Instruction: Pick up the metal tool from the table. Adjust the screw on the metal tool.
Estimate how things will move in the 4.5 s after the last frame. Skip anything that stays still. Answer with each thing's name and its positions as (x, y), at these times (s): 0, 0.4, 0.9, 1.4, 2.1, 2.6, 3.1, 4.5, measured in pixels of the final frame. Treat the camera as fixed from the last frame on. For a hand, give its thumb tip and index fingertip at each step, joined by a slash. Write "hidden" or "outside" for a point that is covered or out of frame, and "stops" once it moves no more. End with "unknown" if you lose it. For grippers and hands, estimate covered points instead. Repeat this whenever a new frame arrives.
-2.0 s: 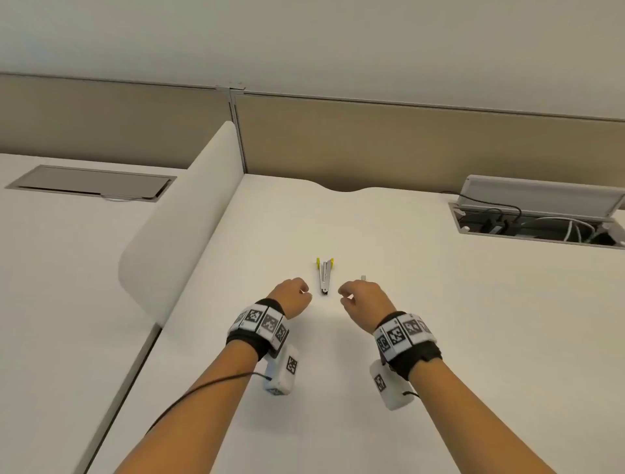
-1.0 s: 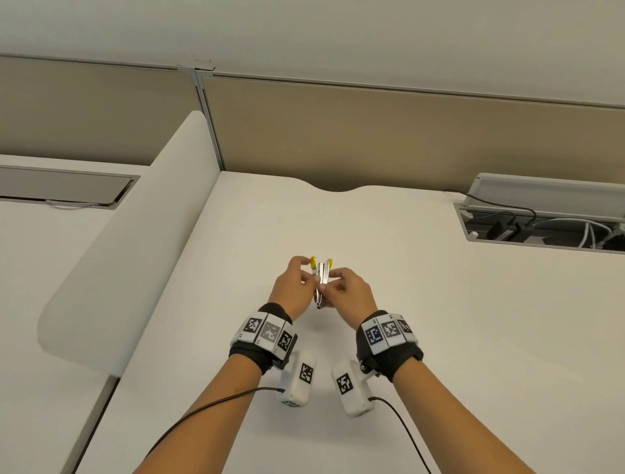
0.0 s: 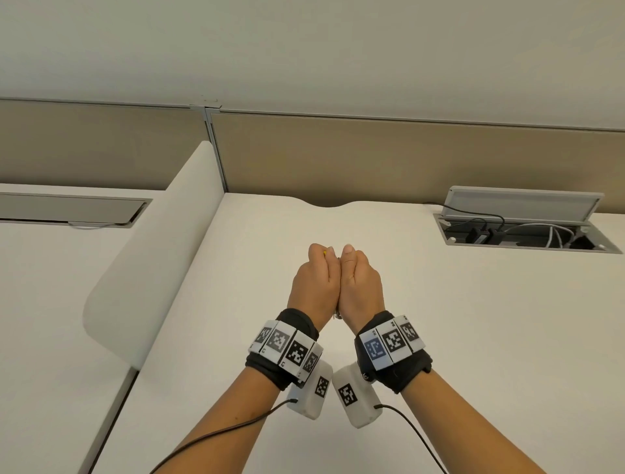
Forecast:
small metal stapler with yellow tips: (338, 313) (342, 290) (331, 263) (310, 268) (320, 312) (323, 316) (324, 314) (313, 325)
left hand: (333, 247)/(333, 261) (328, 240)/(330, 256) (285, 243)/(296, 244) (293, 255)/(309, 253) (317, 282)/(332, 296) (321, 286)/(336, 302) (322, 287)/(336, 302) (312, 297)/(328, 310)
right hand: (348, 245)/(338, 270) (356, 238)/(350, 262) (367, 251)/(371, 251) (323, 302)/(338, 296) (324, 266)/(315, 244) (326, 278)/(323, 267) (327, 278)/(323, 261) (345, 303)/(341, 293)

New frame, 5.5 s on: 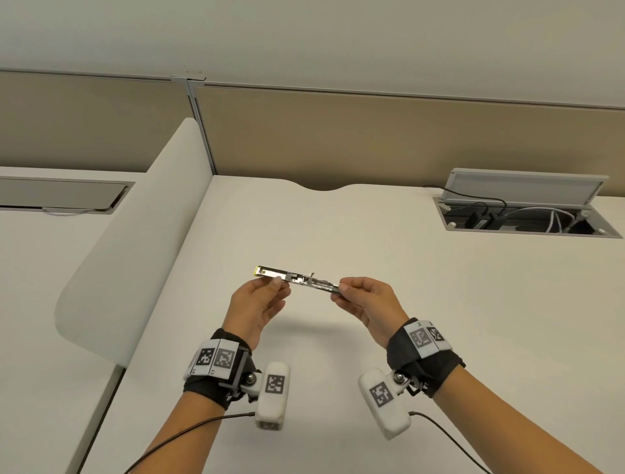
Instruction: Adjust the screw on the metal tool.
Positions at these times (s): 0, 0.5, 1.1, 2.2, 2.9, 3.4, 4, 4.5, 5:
small metal stapler with yellow tips: (303, 280) (281, 285) (280, 293) (303, 281) (294, 279) (300, 284) (337, 298) (333, 330) (328, 323)
left hand: (277, 278)/(277, 277) (280, 282)/(283, 279) (279, 289)/(281, 286) (311, 285)/(311, 279) (292, 279)/(293, 272) (299, 283)/(300, 276) (314, 319)/(321, 317) (330, 309)/(345, 316) (325, 302)/(341, 308)
right hand: (344, 287)/(343, 284) (335, 290)/(336, 291) (355, 288)/(353, 291) (329, 291)/(334, 267) (341, 311)/(335, 295) (346, 291)/(344, 295) (366, 250)/(374, 252) (341, 269)/(337, 269) (331, 293)/(331, 291)

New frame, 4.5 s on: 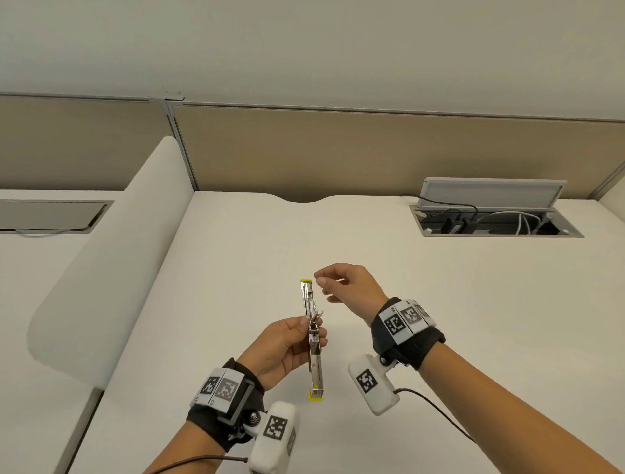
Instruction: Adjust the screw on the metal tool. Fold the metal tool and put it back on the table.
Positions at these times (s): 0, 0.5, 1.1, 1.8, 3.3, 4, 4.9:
small metal stapler with yellow tips: (313, 337) (308, 331) (304, 332) (300, 324) (291, 308) (301, 305) (303, 304)
left hand: (310, 317)/(324, 323) (304, 310)/(320, 315) (301, 310)/(317, 316) (263, 317)/(282, 332) (281, 315)/(288, 299) (291, 309)/(293, 296) (289, 316)/(288, 296)
right hand: (319, 277)/(316, 278) (309, 301)/(309, 299) (308, 305)/(300, 295) (301, 306)/(298, 289) (299, 319)/(305, 318) (310, 312)/(309, 304) (325, 306)/(319, 300)

